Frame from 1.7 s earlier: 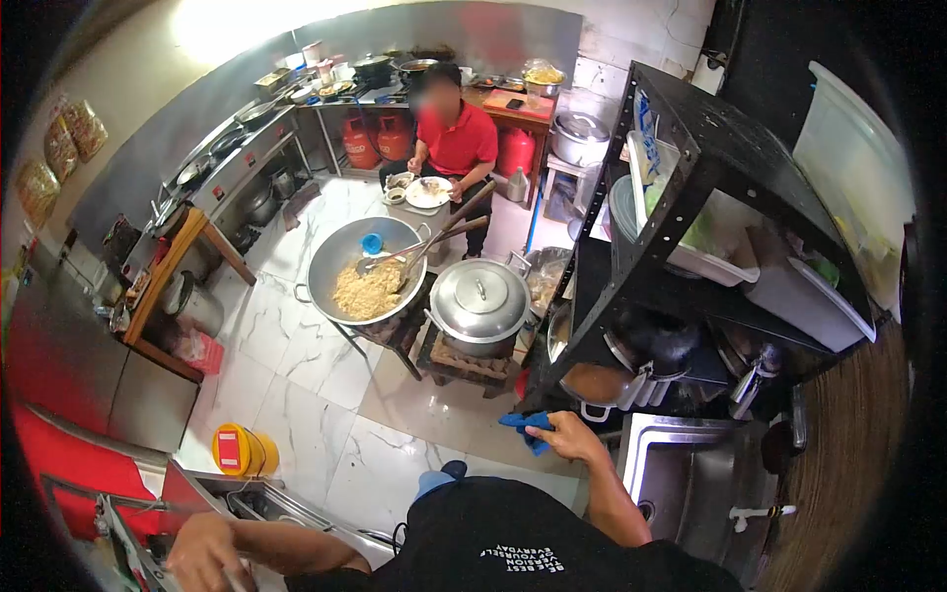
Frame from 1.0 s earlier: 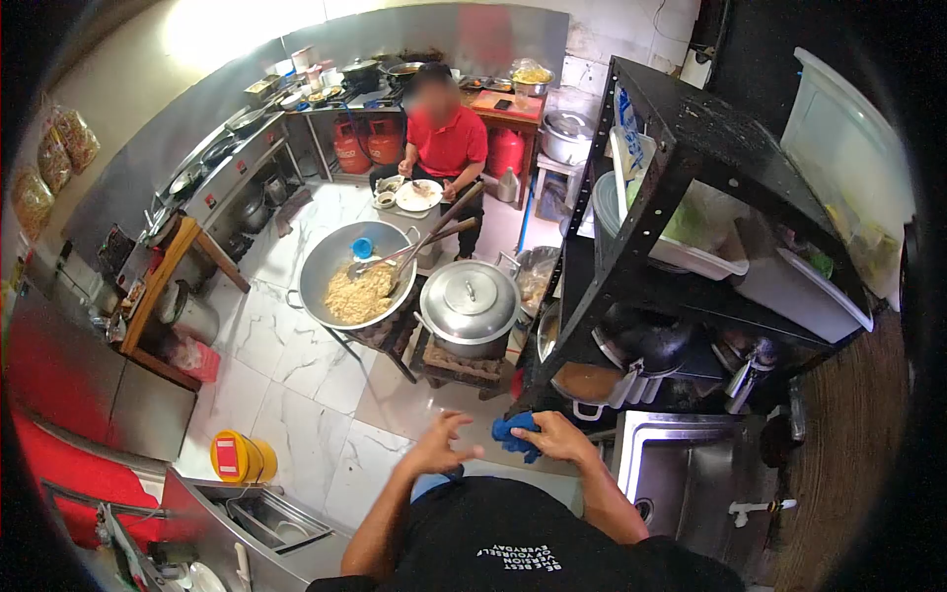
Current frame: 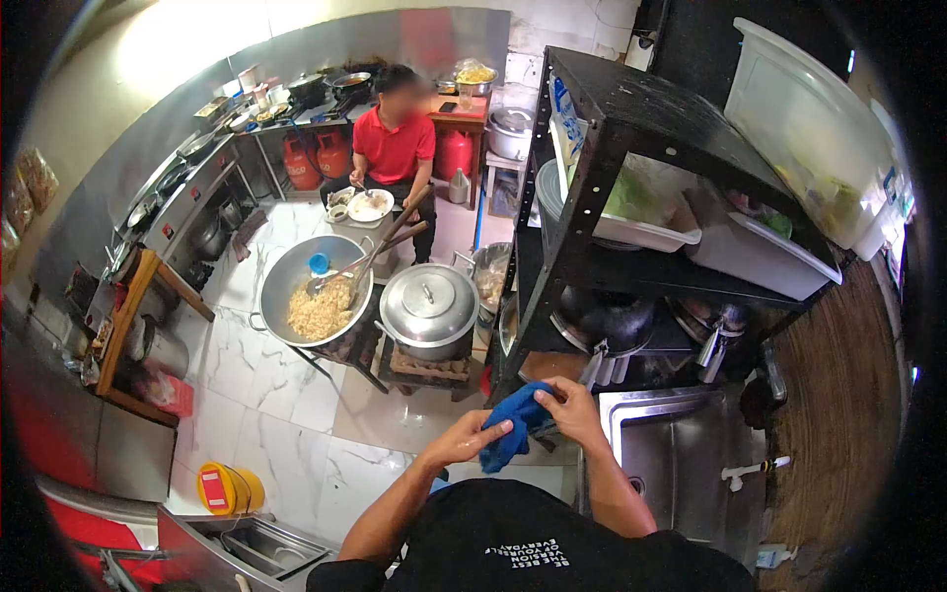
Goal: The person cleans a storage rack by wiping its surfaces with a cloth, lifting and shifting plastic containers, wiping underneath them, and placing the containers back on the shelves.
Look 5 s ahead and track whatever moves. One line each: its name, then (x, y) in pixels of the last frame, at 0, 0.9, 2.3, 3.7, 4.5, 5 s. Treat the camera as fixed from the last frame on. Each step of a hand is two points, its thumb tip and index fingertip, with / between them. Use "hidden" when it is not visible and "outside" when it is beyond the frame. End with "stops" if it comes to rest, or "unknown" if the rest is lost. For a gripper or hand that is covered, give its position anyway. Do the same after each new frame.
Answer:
blue and grey cleaning cloth: (513, 423) (570, 381) (680, 96) (630, 73) (672, 127) (603, 69)
left hand: (511, 424)/(515, 432) (486, 403)/(501, 389) (432, 358)/(443, 348) (677, 132)/(711, 129) (675, 152)/(708, 133) (591, 61)/(614, 68)
right hand: (536, 391)/(537, 387) (593, 377)/(583, 357) (683, 95)/(685, 82) (623, 133)/(633, 91) (652, 261)/(702, 226) (532, 229)/(627, 219)

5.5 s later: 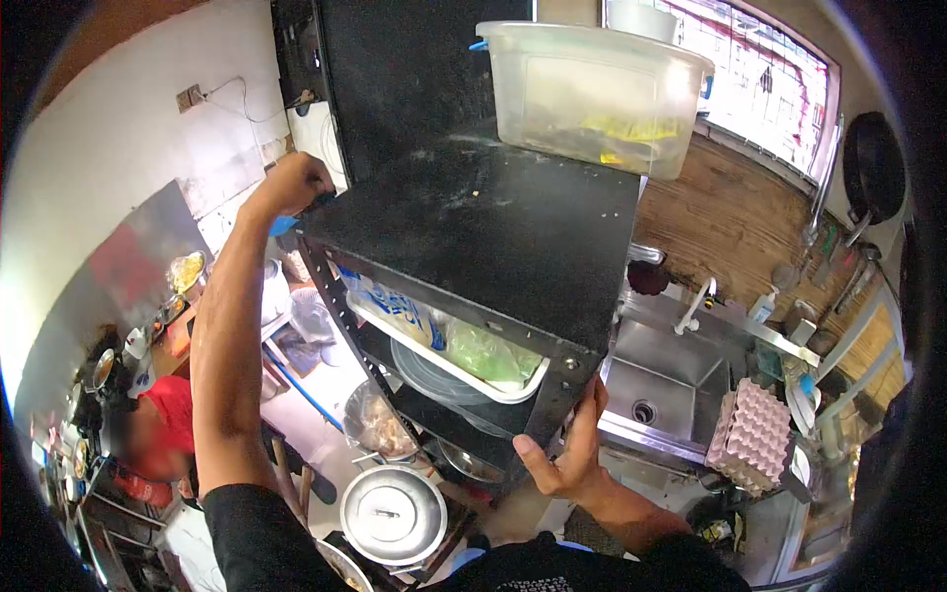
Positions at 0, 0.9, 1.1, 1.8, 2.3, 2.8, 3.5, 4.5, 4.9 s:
blue and grey cleaning cloth: (287, 222) (454, 169) (413, 160) (503, 211) (602, 263) (341, 228) (326, 228) (421, 153) (538, 185)
left hand: (314, 188)/(328, 183) (442, 169)/(459, 160) (402, 159)/(404, 152) (496, 220)/(505, 194) (599, 280)/(601, 240) (332, 250)/(337, 220) (311, 235)/(318, 217) (416, 150)/(413, 150) (536, 183)/(540, 174)
right hand: (522, 441)/(586, 362) (515, 433)/(551, 365) (517, 425)/(555, 364) (535, 429)/(570, 357) (528, 429)/(561, 368) (530, 428)/(552, 378) (515, 430)/(544, 362) (514, 426)/(540, 377) (518, 420)/(549, 366)

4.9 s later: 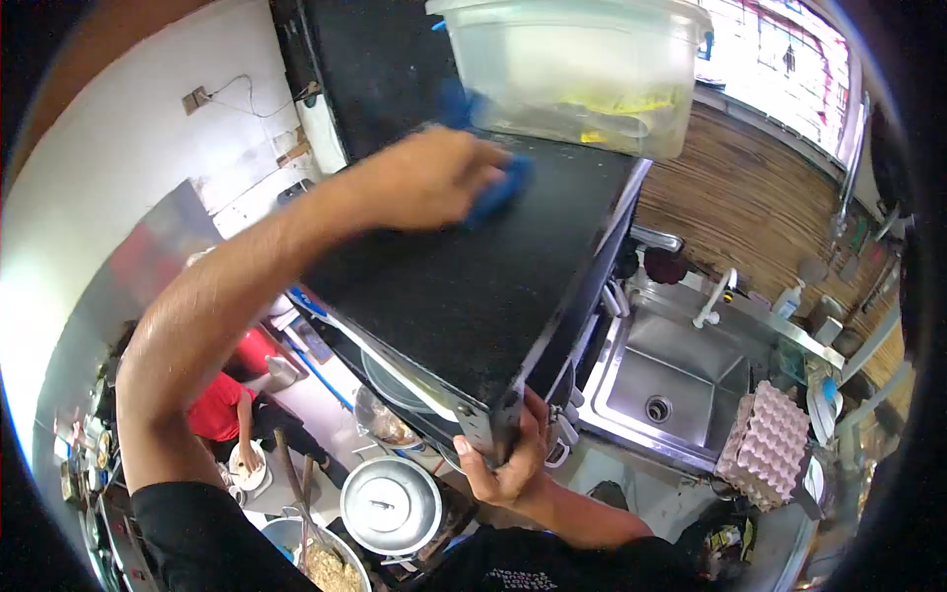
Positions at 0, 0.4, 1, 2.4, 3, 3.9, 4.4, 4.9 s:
blue and grey cleaning cloth: (491, 175) (395, 151) (514, 338) (487, 575) (245, 514) (483, 243) (375, 225) (311, 186)
left hand: (484, 173)/(496, 161) (386, 149)/(405, 138) (473, 381)/(538, 320) (484, 550)/(502, 532) (200, 555)/(147, 433) (511, 444)/(490, 409) (529, 413)/(538, 376) (512, 444)/(520, 391)
right hand: (465, 440)/(496, 387) (462, 444)/(493, 391) (468, 442)/(509, 406) (668, 374)/(671, 347) (742, 232)/(738, 204) (514, 217)/(465, 206) (382, 220)/(361, 210) (319, 189)/(309, 180)

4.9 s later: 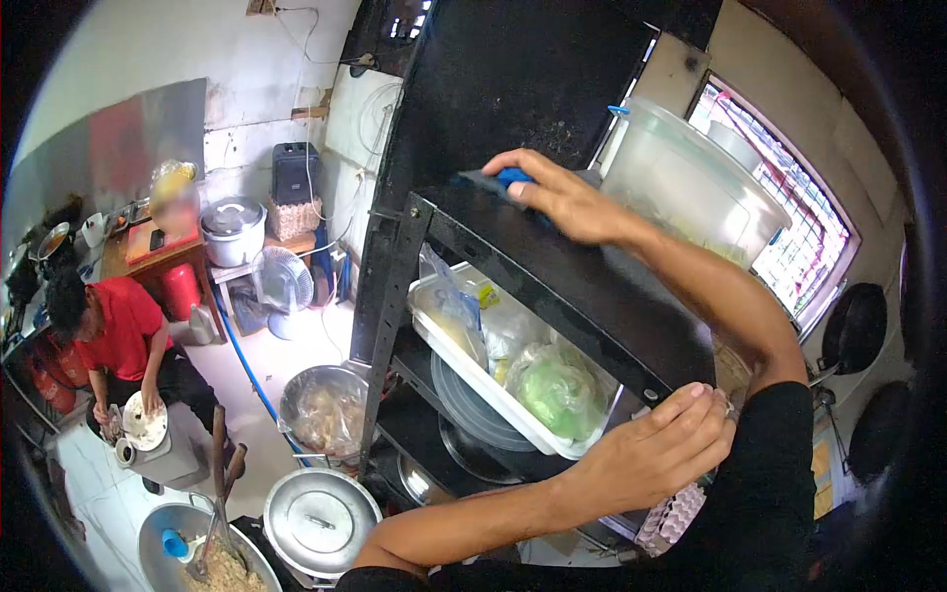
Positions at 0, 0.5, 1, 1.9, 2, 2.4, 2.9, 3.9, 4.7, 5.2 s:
blue and grey cleaning cloth: (500, 182) (429, 200) (596, 361) (547, 270) (591, 297) (615, 209) (283, 226) (373, 219) (363, 343) (417, 423)
left hand: (700, 458)/(721, 422) (703, 457)/(718, 423) (701, 461)/(720, 424) (675, 489)/(712, 456) (675, 489)/(706, 466) (580, 300)/(563, 229) (186, 151)/(235, 136) (400, 249)/(396, 231) (379, 354)/(377, 334) (454, 431)/(429, 395)
right hand: (517, 194)/(493, 174) (425, 221)/(410, 202) (644, 380)/(609, 366) (587, 293)/(553, 247) (626, 320)/(592, 279) (652, 95)/(618, 99) (824, 242)/(666, 82) (756, 360)/(662, 276) (742, 368)/(670, 293) (730, 380)/(676, 288)

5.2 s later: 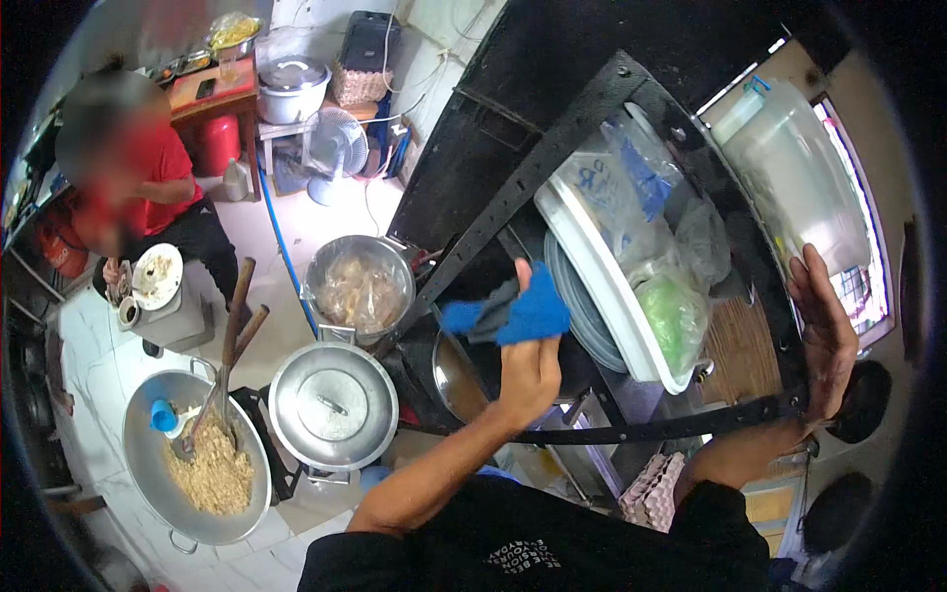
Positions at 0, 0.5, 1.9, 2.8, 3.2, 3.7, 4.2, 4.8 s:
blue and grey cleaning cloth: (513, 312) (520, 326) (783, 447) (673, 75) (789, 309) (651, 74) (797, 319) (796, 350)
left hand: (551, 332)/(538, 283) (553, 348)/(556, 336) (680, 505)/(680, 489) (723, 409)/(773, 406) (714, 421)/(765, 407) (724, 417)/(771, 402) (723, 417)/(772, 403) (722, 436)/(751, 415)
right hand: (850, 358)/(812, 262) (850, 368)/(812, 259) (803, 468)/(804, 421) (698, 85)/(665, 93) (810, 379)/(798, 361) (688, 119)/(660, 114) (823, 342)/(788, 305) (807, 356)/(793, 317)

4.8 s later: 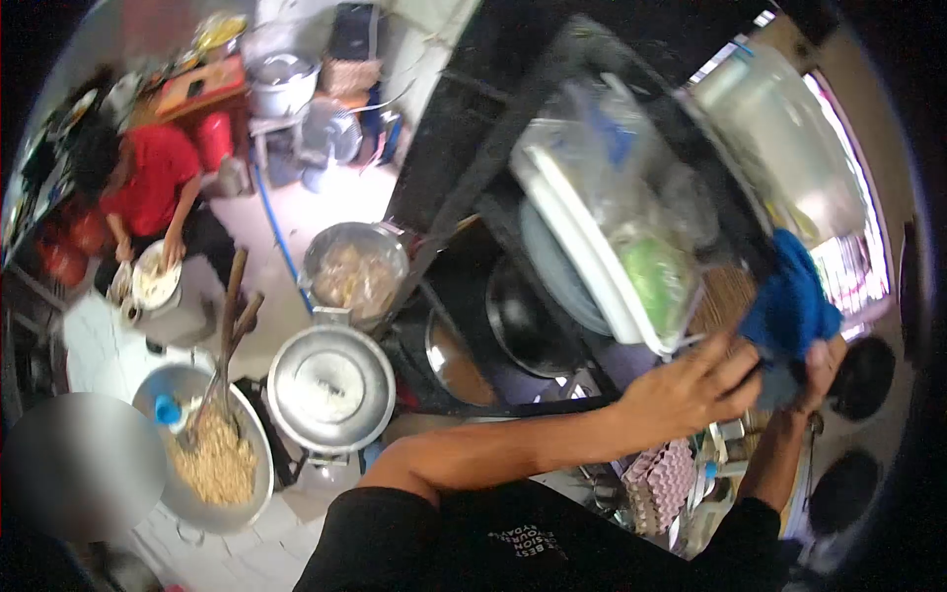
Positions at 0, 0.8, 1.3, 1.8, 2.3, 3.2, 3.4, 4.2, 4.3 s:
blue and grey cleaning cloth: (790, 311) (760, 212) (740, 169) (722, 133) (605, 28) (750, 328) (774, 321) (778, 253) (777, 253)
translucent plastic storage box with blue handles: (777, 145) (777, 145) (777, 145) (777, 145) (777, 145) (777, 145) (777, 145) (781, 166) (780, 164)
left hand: (716, 402)/(744, 378) (725, 394)/(761, 363) (720, 392)/(768, 371) (719, 388)/(766, 369) (719, 380)/(765, 368) (721, 409)/(752, 366) (791, 433)/(853, 394) (845, 159)/(825, 132) (843, 155)/(825, 132)
right hand: (802, 315)/(786, 278) (793, 290)/(783, 274) (751, 172)/(743, 171) (769, 169)/(730, 188) (625, 31)/(605, 53) (768, 327)/(760, 316) (802, 326)/(794, 305) (800, 235)/(789, 223) (800, 234)/(787, 222)

